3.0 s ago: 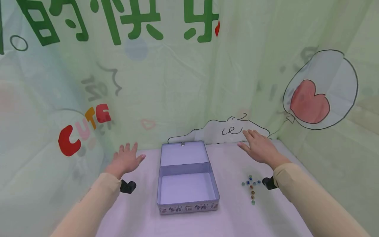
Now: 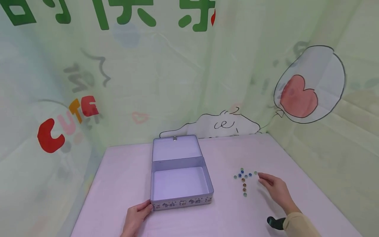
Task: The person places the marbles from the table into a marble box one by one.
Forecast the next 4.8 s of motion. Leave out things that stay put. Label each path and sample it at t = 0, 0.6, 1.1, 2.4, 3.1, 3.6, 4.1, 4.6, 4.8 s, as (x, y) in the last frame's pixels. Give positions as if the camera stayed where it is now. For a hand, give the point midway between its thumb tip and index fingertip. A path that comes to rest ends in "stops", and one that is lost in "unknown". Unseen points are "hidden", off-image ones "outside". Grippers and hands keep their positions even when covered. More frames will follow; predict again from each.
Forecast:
green glass marble: (255, 173) (255, 171) (255, 170) (188, 169) (175, 182) stops
right hand: (267, 177) (260, 173) (262, 172) (198, 163) (233, 161) (257, 166) (260, 174) (257, 175) (257, 176)

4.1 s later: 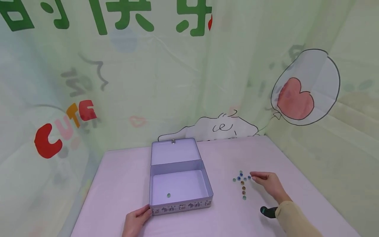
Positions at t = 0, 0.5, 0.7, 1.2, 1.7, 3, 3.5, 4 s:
dark blue glass marble: (249, 177) (248, 177) (248, 177) (251, 172) (240, 167) (153, 191) stops
right hand: (259, 176) (255, 177) (255, 178) (259, 171) (248, 166) (203, 167) (213, 165) (253, 167)

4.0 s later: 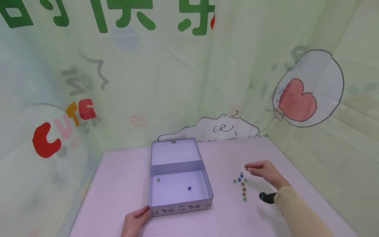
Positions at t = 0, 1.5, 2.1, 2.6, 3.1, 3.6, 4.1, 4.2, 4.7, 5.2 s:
light blue glass marble: (246, 180) (250, 183) (219, 171) (188, 169) (187, 178) stops
right hand: (253, 168) (258, 181) (229, 168) (206, 167) (210, 166) (248, 169) (254, 178) (253, 180) stops

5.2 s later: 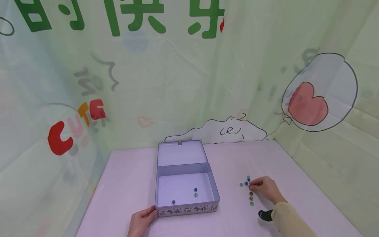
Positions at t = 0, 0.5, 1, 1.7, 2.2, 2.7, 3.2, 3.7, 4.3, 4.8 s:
amber glass marble: (250, 187) (261, 186) (242, 179) (201, 181) (190, 194) stops
amber glass marble: (251, 194) (251, 194) (251, 194) (251, 194) (251, 194) (251, 194) (251, 194) (252, 194) (252, 193) (258, 187)
right hand: (259, 186) (269, 185) (251, 177) (219, 171) (227, 171) (260, 176) (261, 188) (259, 193) (259, 191) (266, 185)

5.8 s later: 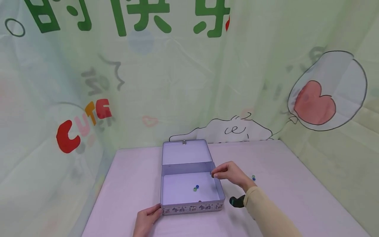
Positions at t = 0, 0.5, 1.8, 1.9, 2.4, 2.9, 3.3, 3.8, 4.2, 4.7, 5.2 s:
amber glass marble: (213, 176) (182, 185) stops
amber glass marble: hidden hidden (257, 197) (258, 197) (258, 198) (267, 192) (240, 180) (209, 176) (195, 196) stops
right hand: (221, 174) (227, 174) (265, 195) (265, 196) (265, 196) (273, 191) (247, 178) (221, 174) (221, 174) (225, 171) (253, 176)

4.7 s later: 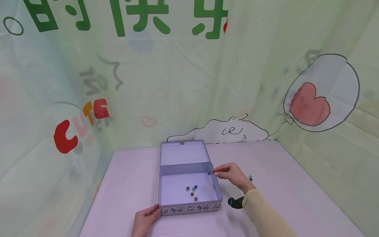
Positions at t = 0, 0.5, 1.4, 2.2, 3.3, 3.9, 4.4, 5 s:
teal glass marble: (254, 203) (254, 203) (253, 202) (256, 196) (214, 176) (196, 193) stops
right hand: (223, 171) (250, 175) (261, 202) (264, 195) (222, 173) (217, 172) (228, 172) (250, 176)

